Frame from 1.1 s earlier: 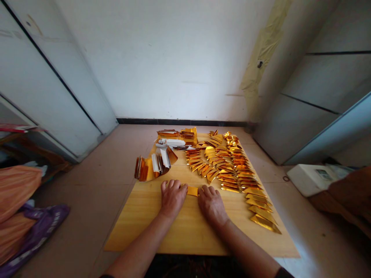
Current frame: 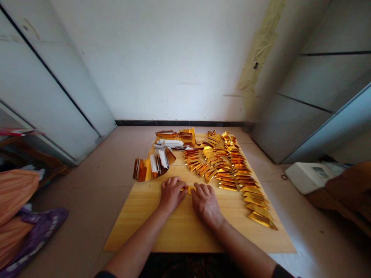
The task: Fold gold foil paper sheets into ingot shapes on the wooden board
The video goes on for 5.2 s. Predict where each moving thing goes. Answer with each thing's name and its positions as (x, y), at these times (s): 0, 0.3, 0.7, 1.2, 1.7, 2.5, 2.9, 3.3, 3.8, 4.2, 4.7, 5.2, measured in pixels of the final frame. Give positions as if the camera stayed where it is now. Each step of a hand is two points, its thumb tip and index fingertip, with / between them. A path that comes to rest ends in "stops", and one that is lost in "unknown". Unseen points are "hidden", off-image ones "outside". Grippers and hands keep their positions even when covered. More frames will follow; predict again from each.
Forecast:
left hand: (186, 190)/(186, 188) (182, 190)/(185, 186) (178, 190)/(180, 182) (180, 189)/(183, 185) (182, 189)/(185, 189) (183, 188)/(184, 188) (184, 188)/(183, 188) (184, 187)/(184, 189) (183, 189)/(184, 189) (185, 191)/(185, 189) (184, 191)/(186, 188) (183, 193)/(185, 197)
right hand: (194, 196)/(191, 191) (188, 204)/(186, 196) (189, 204)/(186, 196) (189, 204)/(186, 197) (190, 203)/(188, 198) (194, 205)/(191, 197) (201, 206)/(199, 199) (185, 210)/(186, 192) (200, 198)/(199, 188) (201, 191)/(199, 181) (201, 190)/(198, 185) (201, 192)/(200, 195)

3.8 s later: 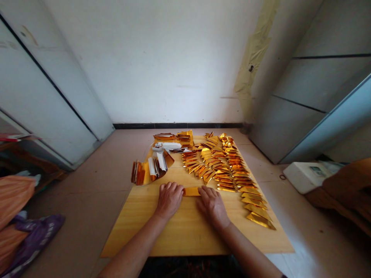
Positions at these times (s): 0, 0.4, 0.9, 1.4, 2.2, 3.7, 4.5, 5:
left hand: (182, 191)/(183, 191) (184, 193)/(183, 191) (183, 194)/(184, 190) (182, 196)/(183, 199) (182, 192)/(180, 196) (181, 200)/(187, 194) (181, 202)/(187, 195) (186, 194)/(190, 189)
right hand: (199, 200)/(197, 189) (199, 193)/(197, 183) (199, 192)/(197, 187) (199, 193)/(198, 197) (199, 188)/(198, 190) (201, 198)/(199, 197) (197, 201)/(194, 195) (195, 201)/(193, 203)

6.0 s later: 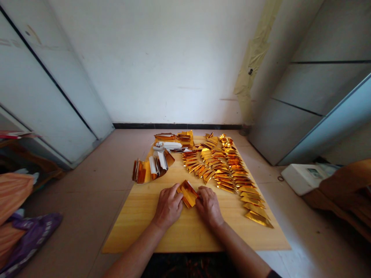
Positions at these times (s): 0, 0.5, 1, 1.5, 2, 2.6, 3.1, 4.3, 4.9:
left hand: (179, 199)/(183, 197) (182, 201)/(184, 199) (188, 204)/(190, 197) (185, 205)/(186, 202) (182, 206)/(186, 202) (174, 198)/(179, 198) (186, 205)/(192, 196) (190, 207)/(192, 197) (186, 206)/(191, 197)
right hand: (200, 199)/(196, 196) (199, 198)/(195, 195) (196, 199)/(194, 193) (198, 204)/(191, 198) (192, 204)/(187, 199) (191, 207)/(187, 203) (191, 209)/(186, 202) (199, 192)/(196, 187) (191, 200)/(188, 192)

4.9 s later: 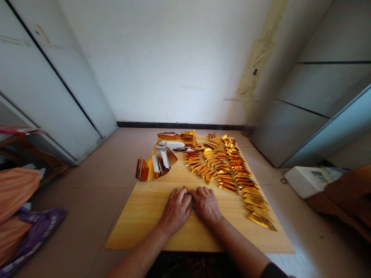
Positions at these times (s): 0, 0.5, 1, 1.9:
right hand: (193, 199)/(190, 191) (193, 201)/(191, 194) (198, 207)/(196, 197) (198, 211)/(195, 201)

